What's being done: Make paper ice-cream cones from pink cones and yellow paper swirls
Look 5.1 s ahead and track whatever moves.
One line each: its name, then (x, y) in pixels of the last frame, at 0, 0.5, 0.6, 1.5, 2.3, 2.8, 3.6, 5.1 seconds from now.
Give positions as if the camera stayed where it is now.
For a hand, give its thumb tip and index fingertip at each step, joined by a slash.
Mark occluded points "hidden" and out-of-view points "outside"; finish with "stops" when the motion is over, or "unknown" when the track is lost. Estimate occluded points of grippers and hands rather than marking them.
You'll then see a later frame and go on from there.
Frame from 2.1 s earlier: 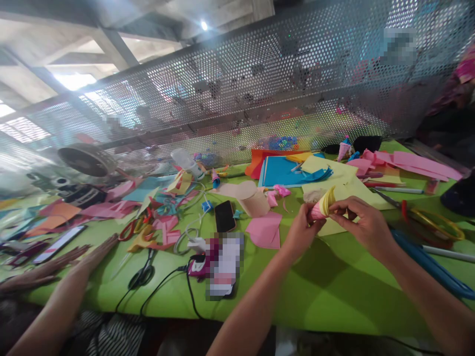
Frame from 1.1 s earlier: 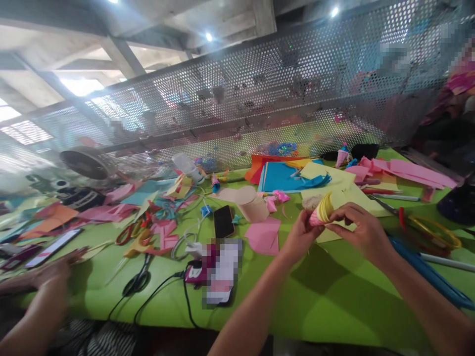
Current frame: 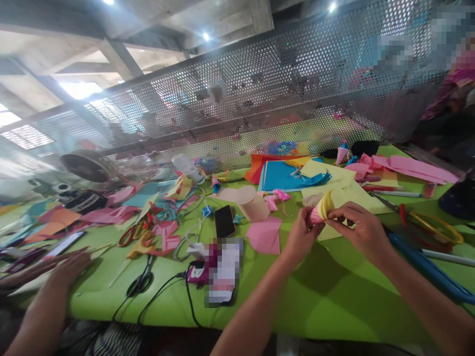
right hand: (329, 220)/(328, 220) (328, 220)/(334, 224) (328, 220)/(333, 224) (330, 217)/(333, 209) (314, 224)/(323, 215) (322, 217)/(327, 209) (322, 217)/(324, 209) (321, 224)/(323, 212)

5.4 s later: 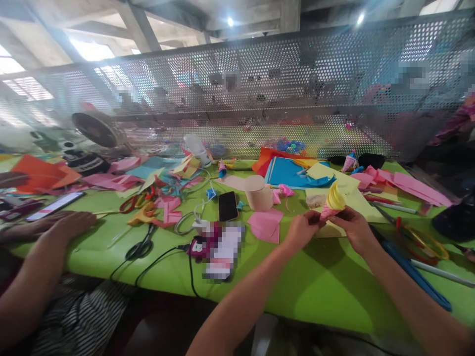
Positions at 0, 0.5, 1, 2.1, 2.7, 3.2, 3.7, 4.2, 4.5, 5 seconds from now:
pink paper cone with yellow swirl: (332, 204) (332, 204) (335, 207) (342, 201) (345, 201) (349, 200) (348, 201) (309, 217) (304, 225) (300, 233)
left hand: (326, 223)/(325, 219) (325, 224)/(325, 221) (325, 225)/(325, 223) (322, 223)/(327, 222) (322, 216)/(327, 221) (324, 216)/(324, 223) (314, 209)/(311, 211) (295, 192)/(299, 198) (285, 187)/(287, 193) (283, 186)/(286, 192)
right hand: (327, 217)/(328, 211) (327, 219)/(328, 212) (327, 221)/(328, 215) (335, 214)/(339, 212) (335, 215)/(338, 211) (338, 215)/(340, 211) (338, 215)/(342, 212) (307, 229)/(307, 225) (302, 234)/(302, 229) (322, 222)/(322, 215)

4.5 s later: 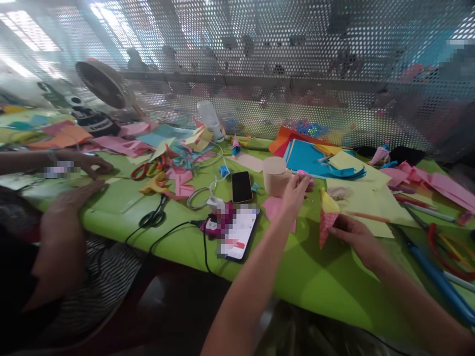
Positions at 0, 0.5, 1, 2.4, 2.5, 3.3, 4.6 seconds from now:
pink paper cone with yellow swirl: (327, 218) (320, 225) stops
pink clay packet: (296, 182) (296, 181) (297, 179) (316, 184) (320, 184) (318, 187) (314, 191)
left hand: (311, 174)/(311, 181) (309, 173)/(311, 179) (294, 162)/(302, 174) (322, 191)/(317, 171) unknown
right hand: (326, 227)/(323, 221) (348, 218)/(346, 209) (317, 184)/(317, 179) (325, 183)/(315, 172) (331, 185)/(322, 171) (333, 183)/(324, 179) (325, 185)/(326, 188)

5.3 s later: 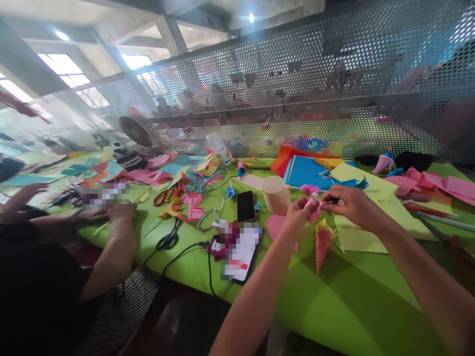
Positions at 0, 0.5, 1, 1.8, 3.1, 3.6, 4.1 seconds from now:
small pink clay piece: hidden hidden hidden (333, 189) (335, 185) (326, 193) (322, 197)
left hand: (321, 200)/(316, 204) (319, 198)/(314, 203) (322, 200)/(314, 204) (318, 200)/(313, 204) (316, 208)/(311, 194) (319, 196)/(321, 191) (320, 200)/(315, 201)
right hand: (320, 205)/(322, 206) (318, 203)/(321, 201) (318, 205)/(325, 205) (328, 191)/(333, 189) (335, 188)/(336, 185) (329, 188)/(330, 192) (318, 201)/(322, 194)

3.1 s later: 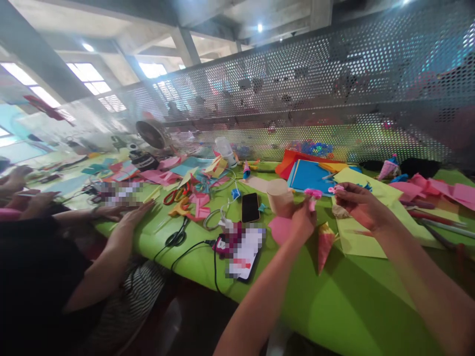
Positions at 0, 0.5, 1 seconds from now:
small pink clay piece: (337, 189) (328, 196) (324, 200)
left hand: (318, 211)/(314, 198) (321, 199)/(324, 194) (322, 203)/(317, 204)
right hand: (337, 191)/(339, 189) (331, 191)/(332, 195) (320, 204)/(325, 198)

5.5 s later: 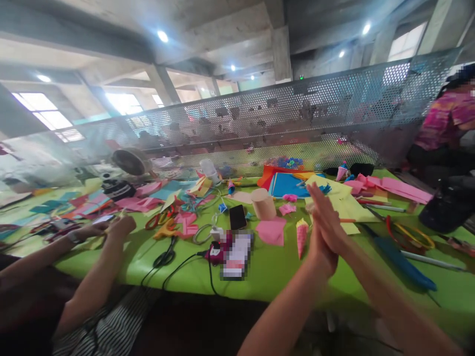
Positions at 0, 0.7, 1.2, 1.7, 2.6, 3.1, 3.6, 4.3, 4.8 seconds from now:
small pink clay piece: hidden (332, 228) hidden hidden (327, 223) (325, 228) (323, 233) stops
left hand: (311, 209)/(324, 200) (308, 214)/(329, 207) (315, 212)/(331, 203) (315, 216)/(337, 213) (301, 216)/(327, 207) (313, 218)/(326, 207) (311, 215)/(328, 209) (304, 213)/(327, 209) (314, 222)/(340, 215)
right hand: (311, 218)/(309, 193) (333, 195)/(321, 182) (317, 204)/(316, 185) (333, 195)/(321, 176) (327, 224)/(328, 220) (325, 230)/(326, 227) (322, 236)/(320, 231) (324, 233)/(317, 226) (320, 235)/(312, 216)

